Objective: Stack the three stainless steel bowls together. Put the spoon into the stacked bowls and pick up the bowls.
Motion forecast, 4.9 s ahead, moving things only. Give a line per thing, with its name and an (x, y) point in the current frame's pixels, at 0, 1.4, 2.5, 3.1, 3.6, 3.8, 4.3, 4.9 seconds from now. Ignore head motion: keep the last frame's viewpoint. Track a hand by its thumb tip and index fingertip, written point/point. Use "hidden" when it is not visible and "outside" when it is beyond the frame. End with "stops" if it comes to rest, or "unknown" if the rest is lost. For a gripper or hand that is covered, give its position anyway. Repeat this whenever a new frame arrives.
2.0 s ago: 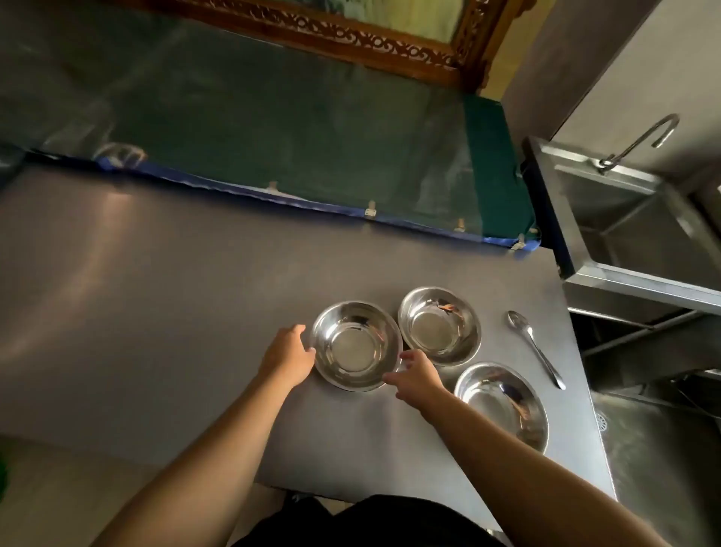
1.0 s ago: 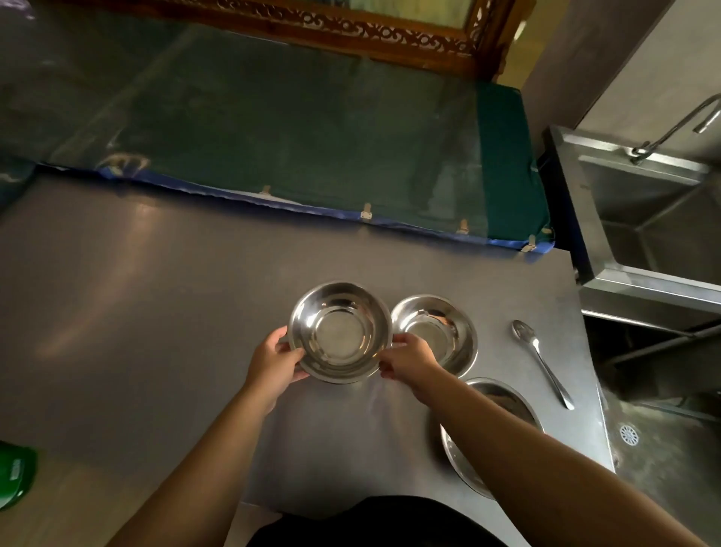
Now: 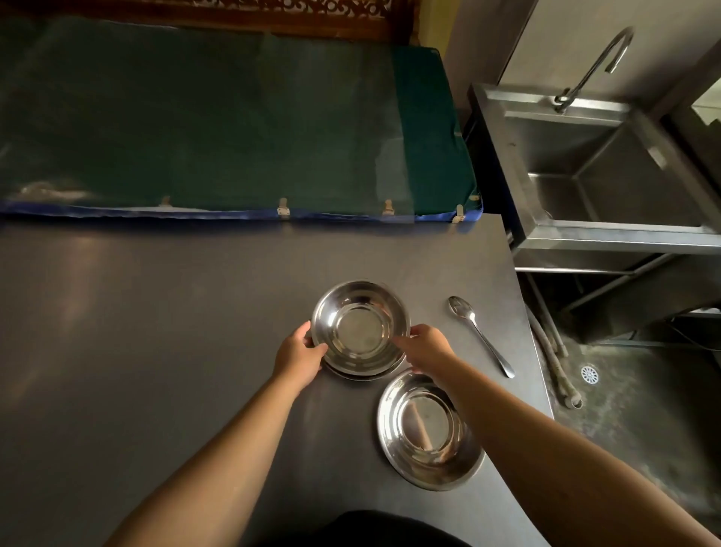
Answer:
stainless steel bowl: (360, 327) (351, 349) hidden hidden hidden hidden hidden hidden
stainless steel bowl: (429, 429) (412, 460) (332, 370) (328, 365) (331, 364) (330, 367) (319, 384) (306, 405)
metal spoon: (480, 335) (480, 335) (480, 335) (468, 319) (467, 339) (458, 354) (363, 382) (326, 417)
left hand: (324, 347)/(315, 321) (323, 393)/(330, 406) (265, 384)/(294, 395) (292, 379)/(274, 355) (281, 380)/(277, 344) (282, 384)/(277, 348) (276, 402)/(270, 363) (266, 424)/(265, 384)
right hand: (395, 340)/(400, 346) (451, 430)/(446, 413) (386, 373)/(381, 350) (470, 344)/(469, 328) (476, 353)/(474, 344) (464, 367)/(461, 371) (364, 391)/(364, 390) (328, 426)/(324, 414)

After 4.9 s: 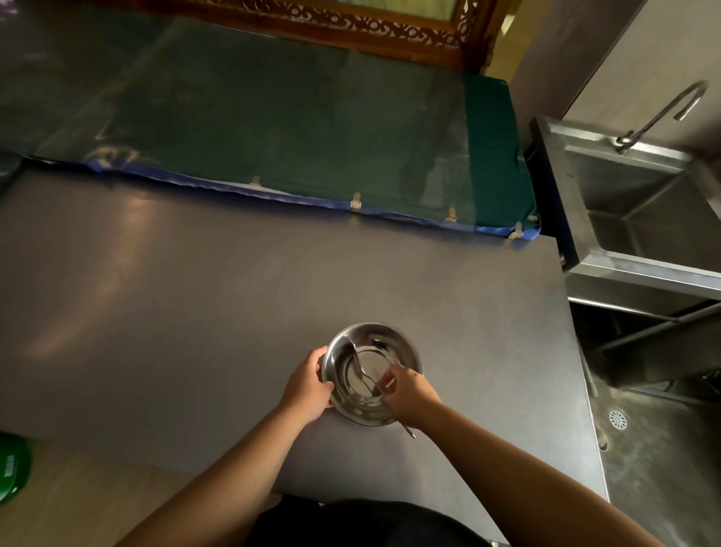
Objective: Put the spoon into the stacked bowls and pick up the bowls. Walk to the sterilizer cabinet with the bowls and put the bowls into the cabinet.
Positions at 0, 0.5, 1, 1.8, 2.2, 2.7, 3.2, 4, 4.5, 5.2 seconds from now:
stainless steel bowl: (371, 372) (367, 380) (382, 412) outside outside hidden hidden hidden hidden hidden
metal spoon: (380, 390) (374, 402) (385, 444) outside hidden hidden hidden hidden hidden hidden
left hand: (328, 385)/(330, 350) (322, 390)/(325, 355) (333, 410)/(344, 374) outside outside unknown
right hand: (385, 396)/(381, 386) (399, 393)/(419, 373) (421, 454)/(434, 435) outside unknown

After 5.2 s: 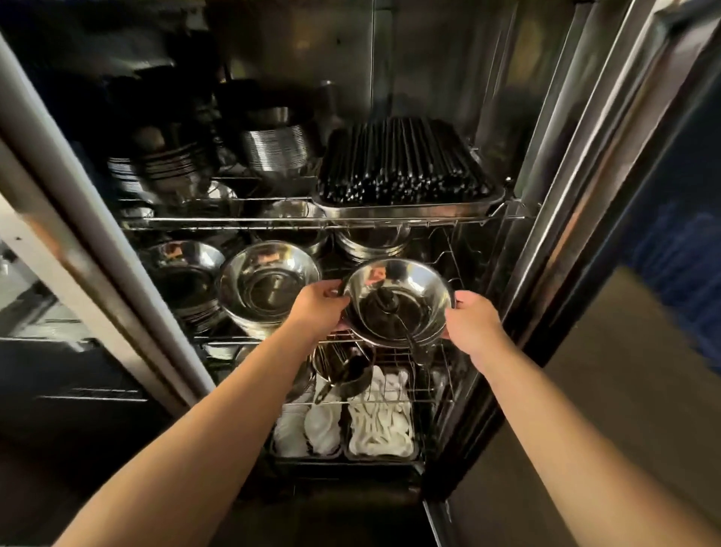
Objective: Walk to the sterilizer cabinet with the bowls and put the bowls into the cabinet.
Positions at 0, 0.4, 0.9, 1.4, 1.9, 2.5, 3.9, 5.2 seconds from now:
stainless steel bowl: (398, 302) (409, 297) (414, 295) (411, 296) (411, 296) (411, 296) (411, 296) (404, 300)
metal spoon: (403, 326) (414, 312) (419, 307) (411, 290) (413, 296) (378, 371) (344, 373) hidden
left hand: (350, 296)/(341, 283) (375, 283)/(372, 283) (384, 289)/(384, 286) (375, 323)/(363, 298) (348, 368)/(339, 332) (321, 369)/(337, 333) (339, 371)/(334, 330) (410, 331)/(370, 277)
right hand: (448, 318)/(433, 312) (451, 303)/(457, 290) (443, 294)/(455, 287) (414, 297)/(428, 281) (426, 309)/(422, 310) (396, 379)/(384, 372) (355, 379)/(356, 375) (418, 310)/(441, 286)

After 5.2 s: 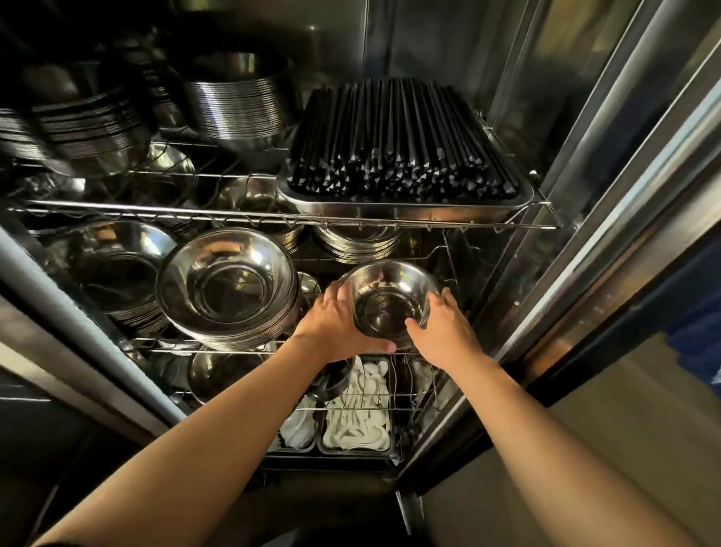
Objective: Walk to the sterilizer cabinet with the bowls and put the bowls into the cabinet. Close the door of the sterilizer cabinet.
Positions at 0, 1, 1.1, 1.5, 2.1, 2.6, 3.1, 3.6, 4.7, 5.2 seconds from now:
stainless steel bowl: (390, 302) (366, 306) (364, 306) (361, 306) (358, 306) stops
glass sterilizer cabinet door with metal frame: (636, 400) (636, 400) (636, 400) (636, 400) (636, 400) (636, 400) (636, 400) outside (405, 537) (366, 401)
left hand: (397, 349)/(352, 277) (348, 310)/(318, 307) (346, 311)/(324, 309) (334, 316)/(316, 323) (325, 323)/(308, 316) (442, 509)/(429, 432) unknown
right hand: (407, 319)/(434, 290) (413, 314)/(417, 287) (412, 317)/(413, 289) (410, 316)/(409, 288) (388, 312)/(399, 282) (589, 526)/(579, 459) unknown

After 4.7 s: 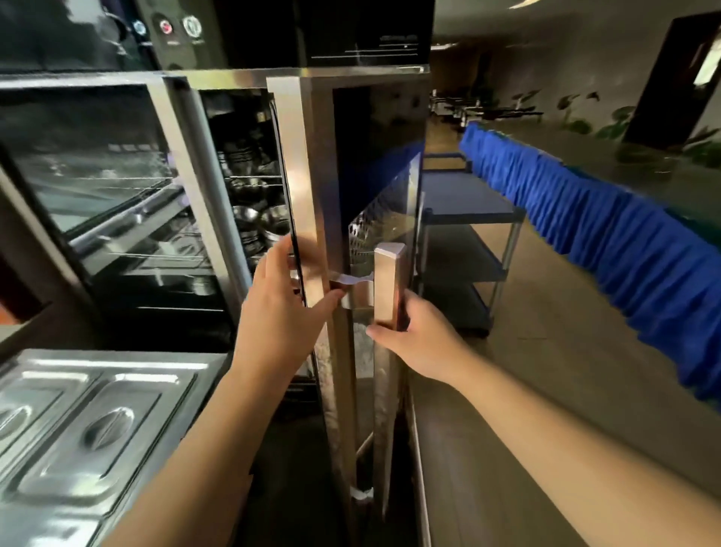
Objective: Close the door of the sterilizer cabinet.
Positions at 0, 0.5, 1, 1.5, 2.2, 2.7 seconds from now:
glass sterilizer cabinet door with metal frame: (360, 299) (347, 257) (358, 226) (362, 217) (361, 215) (360, 226)
left hand: (341, 292)/(302, 241) (222, 253)/(202, 227) (183, 212)/(179, 197) (184, 207)/(177, 189) (204, 211)/(188, 191) (207, 212)/(188, 191)
right hand: (362, 328)/(369, 295) (243, 300)/(257, 307) (190, 260)/(192, 260) (187, 235)/(194, 237) (203, 217)/(206, 219) (207, 210)/(211, 213)

